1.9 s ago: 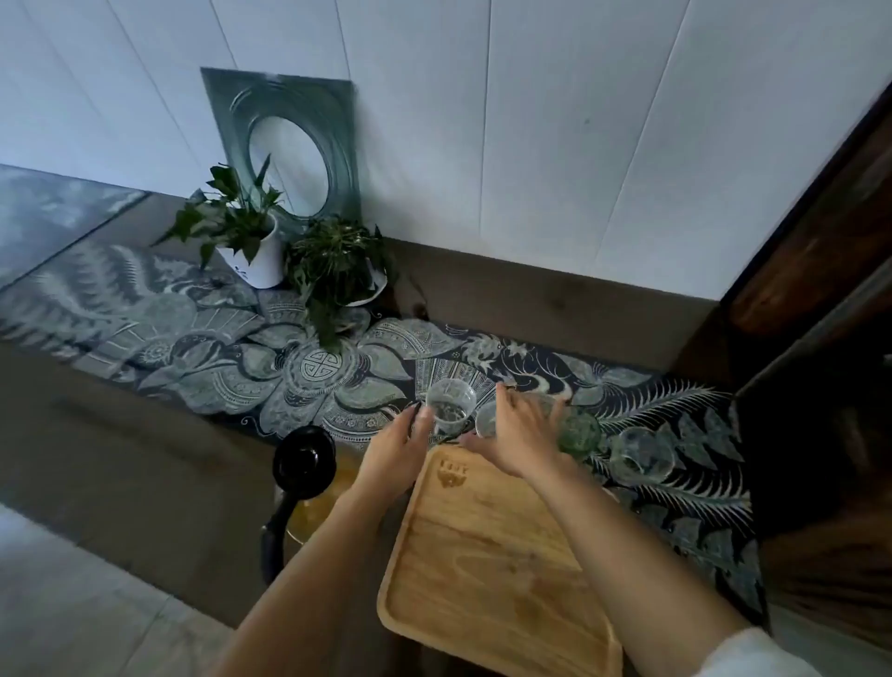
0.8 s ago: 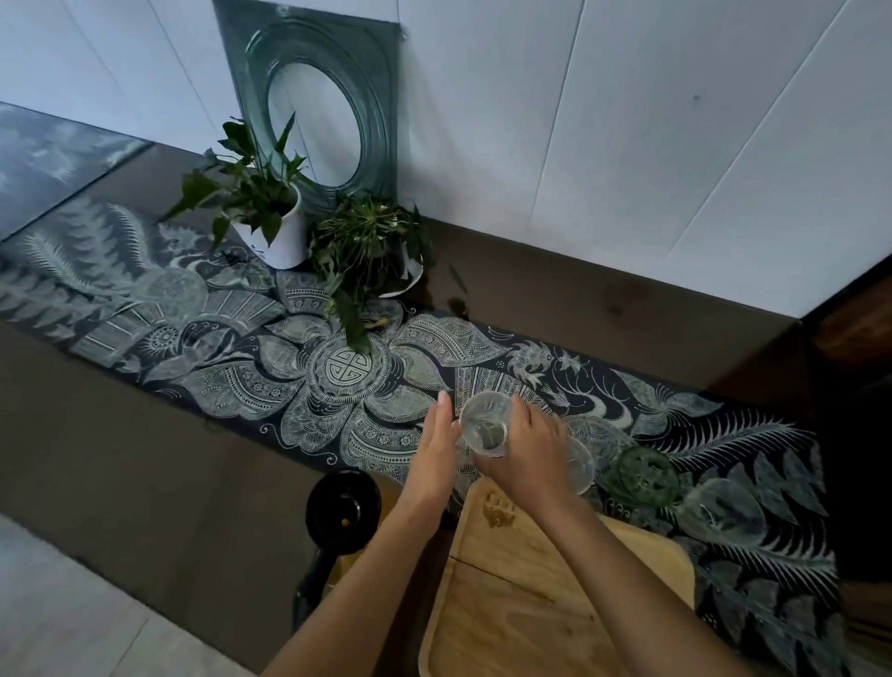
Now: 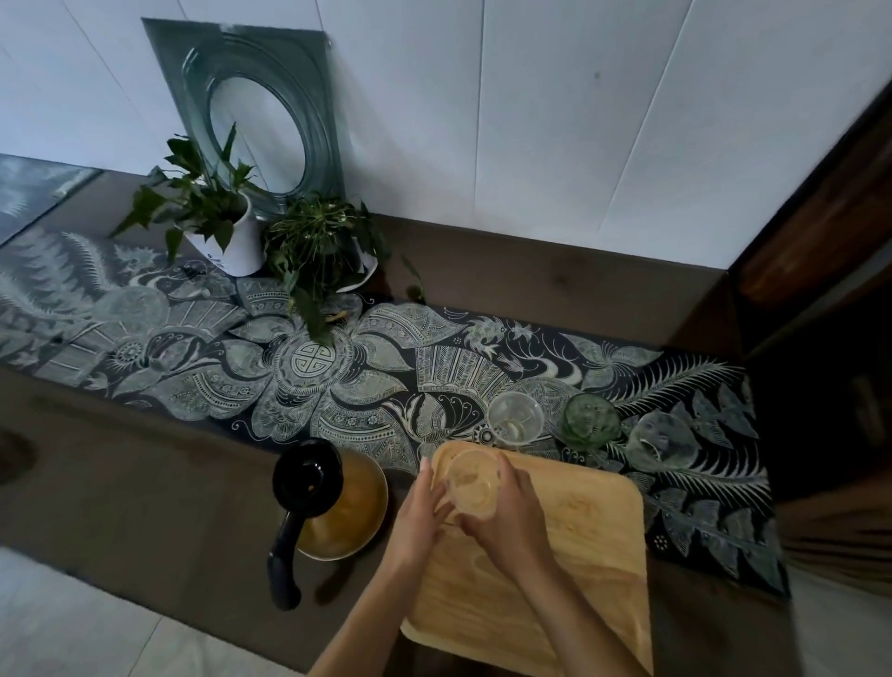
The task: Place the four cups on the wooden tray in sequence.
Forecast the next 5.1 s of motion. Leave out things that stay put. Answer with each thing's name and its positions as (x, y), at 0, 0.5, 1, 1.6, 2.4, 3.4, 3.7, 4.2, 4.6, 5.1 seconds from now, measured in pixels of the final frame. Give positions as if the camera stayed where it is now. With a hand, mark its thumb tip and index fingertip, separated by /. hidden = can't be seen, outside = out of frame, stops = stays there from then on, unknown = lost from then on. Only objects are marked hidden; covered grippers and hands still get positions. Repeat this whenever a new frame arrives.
clear plastic cup: (516, 419) (516, 419) (516, 419) (514, 392) (458, 570) (452, 580) (473, 566) stops
left hand: (427, 458)/(438, 460) (420, 454)/(440, 459) (469, 361)/(477, 387) (481, 352)/(484, 374) (397, 541)/(423, 543) (410, 559)/(421, 548) (465, 482)/(476, 473) (577, 410)/(556, 411) (565, 400)/(568, 420) (561, 411)/(586, 425)
right hand: (456, 522)/(492, 451) (440, 519)/(503, 439) (503, 446)/(541, 377) (496, 423)/(541, 364) (434, 613)/(475, 513) (421, 630)/(477, 520) (524, 538)/(567, 468) (581, 460)/(618, 383) (574, 452)/(603, 386) (565, 445)/(605, 392)

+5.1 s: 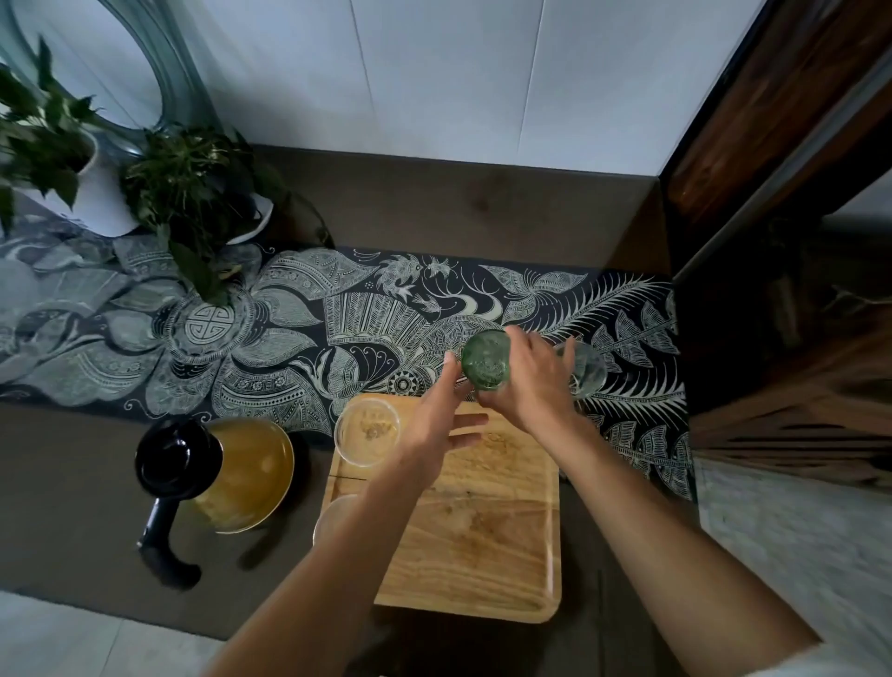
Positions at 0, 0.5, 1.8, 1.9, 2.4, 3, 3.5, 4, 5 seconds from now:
green glass cup: (488, 360) (486, 422) (497, 442) stops
clear glass cup: (587, 368) (587, 368) (587, 368) (587, 368) (577, 373) (565, 363) (506, 515) (487, 538) (496, 552)
left hand: (452, 354)/(480, 366) (445, 425)/(470, 432) (547, 336)/(533, 365) (559, 335)/(541, 367) (579, 331)/(554, 363) (532, 350)/(564, 357) (453, 534)/(484, 515) (453, 551)/(473, 544) (420, 598)/(435, 584)
right hand: (467, 388)/(510, 327) (459, 461)/(510, 391) (551, 400)/(617, 335) (552, 401)/(618, 336) (547, 399)/(581, 370) (532, 396)/(588, 344) (475, 582)/(519, 491) (469, 588)/(494, 516) (461, 616)/(526, 520)

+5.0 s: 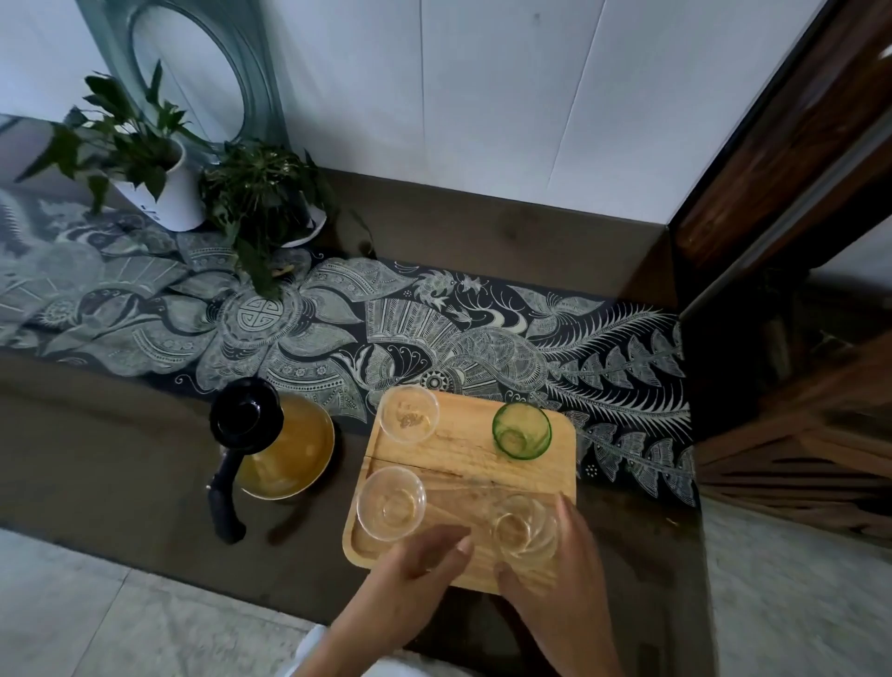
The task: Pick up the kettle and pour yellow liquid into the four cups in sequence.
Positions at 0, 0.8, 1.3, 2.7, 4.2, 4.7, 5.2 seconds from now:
glass kettle with black handle: (273, 438) (264, 437) (263, 440) (224, 567) (413, 665) (419, 610) (433, 618)
left hand: (472, 539)/(480, 534) (161, 477)/(190, 476) (182, 514)/(212, 503) (131, 518)/(207, 490) (369, 561)/(384, 451) (368, 555)/(398, 456) (375, 548)/(412, 467)
right hand: (497, 572)/(554, 497) (213, 463)/(205, 488) (239, 454)/(219, 489) (177, 603)/outside (404, 621)/outside (397, 536)/(434, 631) (400, 524)/(441, 589)

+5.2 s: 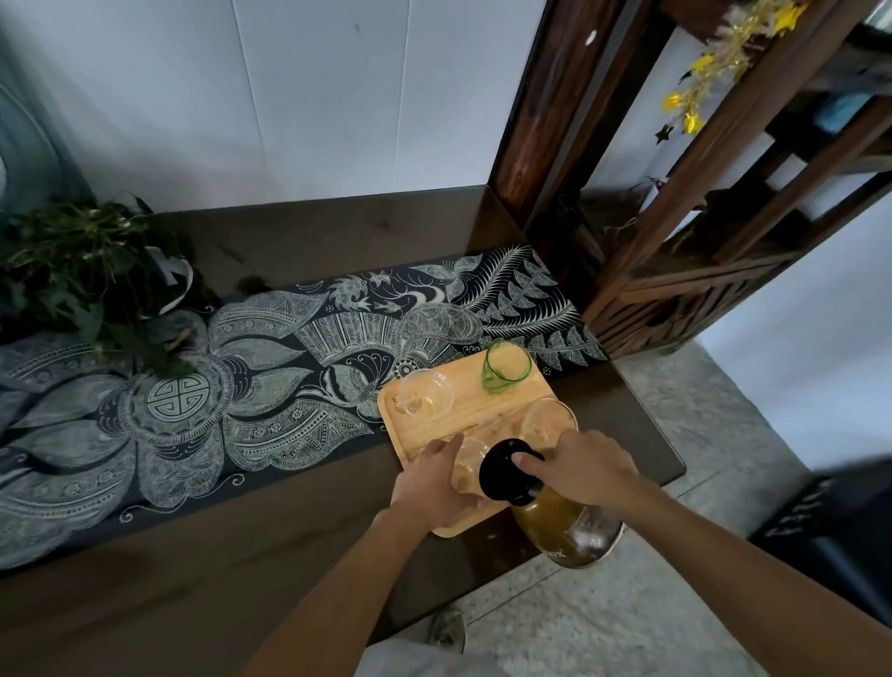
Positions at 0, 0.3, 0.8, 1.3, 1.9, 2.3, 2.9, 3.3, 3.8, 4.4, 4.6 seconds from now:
right hand: (511, 453)/(565, 470) (506, 456)/(552, 458) (499, 453)/(538, 445) (496, 452)/(533, 439) (492, 453)/(532, 442) (493, 451)/(529, 440) (491, 450)/(528, 439) (487, 449)/(527, 442) (482, 447)/(518, 441) (488, 445)/(516, 446) (496, 444)/(525, 438)

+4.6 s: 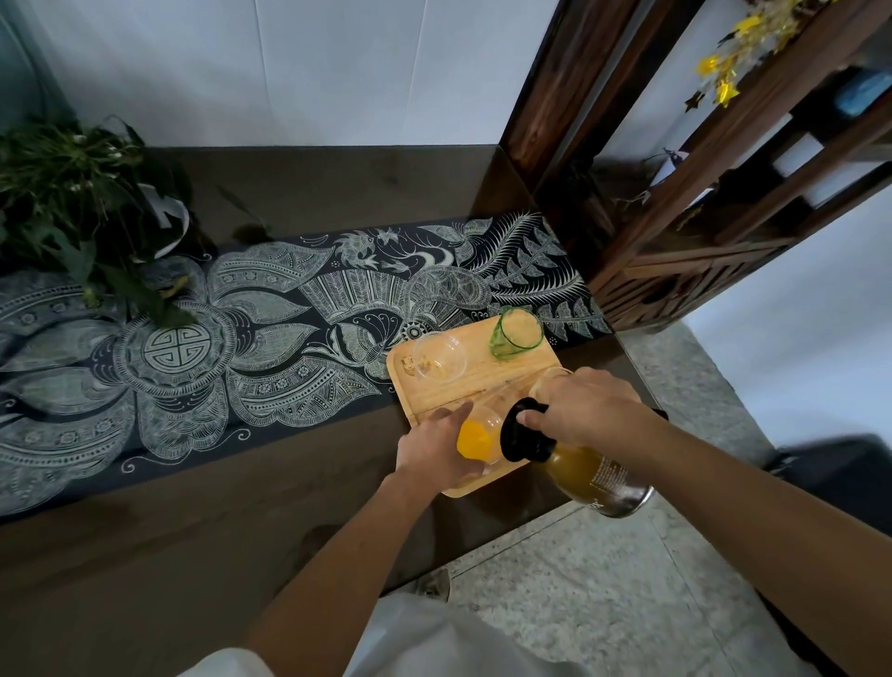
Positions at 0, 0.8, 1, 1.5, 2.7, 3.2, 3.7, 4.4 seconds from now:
glass kettle with black handle: (581, 461) (577, 455) (581, 456) (590, 457) (614, 493) (745, 452) (685, 402) (650, 387)
left hand: (489, 470)/(469, 398) (488, 467)/(467, 396) (487, 467)/(467, 397) (488, 467)/(468, 396) (504, 462)/(452, 392) (575, 428)/(529, 380) (597, 421)/(553, 356) (583, 416)/(548, 361)
right hand: (519, 409)/(546, 404) (512, 402)/(543, 399) (514, 401)/(545, 395) (520, 396)/(560, 389) (654, 454)/(671, 518) (767, 407)/(777, 454) (659, 372)/(706, 383) (613, 369)/(664, 372)

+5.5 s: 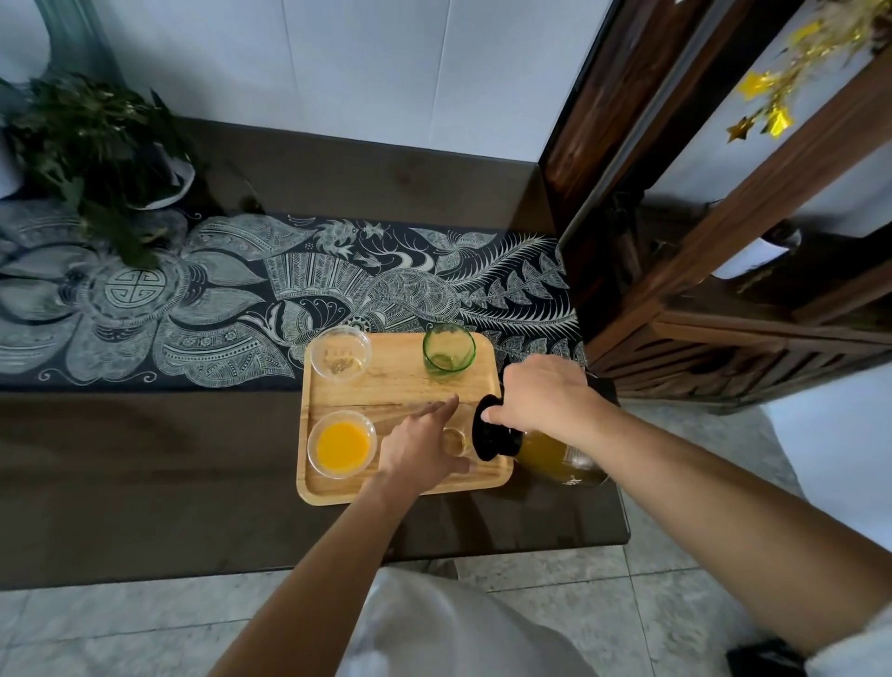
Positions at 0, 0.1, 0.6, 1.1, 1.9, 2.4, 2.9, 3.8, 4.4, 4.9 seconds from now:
right hand: (480, 405)/(518, 394) (478, 406)/(517, 395) (479, 407)/(510, 396) (475, 408)/(508, 390) (476, 407)/(511, 391) (475, 407)/(507, 388) (475, 409)/(513, 395) (466, 405)/(509, 388) (463, 403)/(505, 384) (463, 404)/(505, 381)

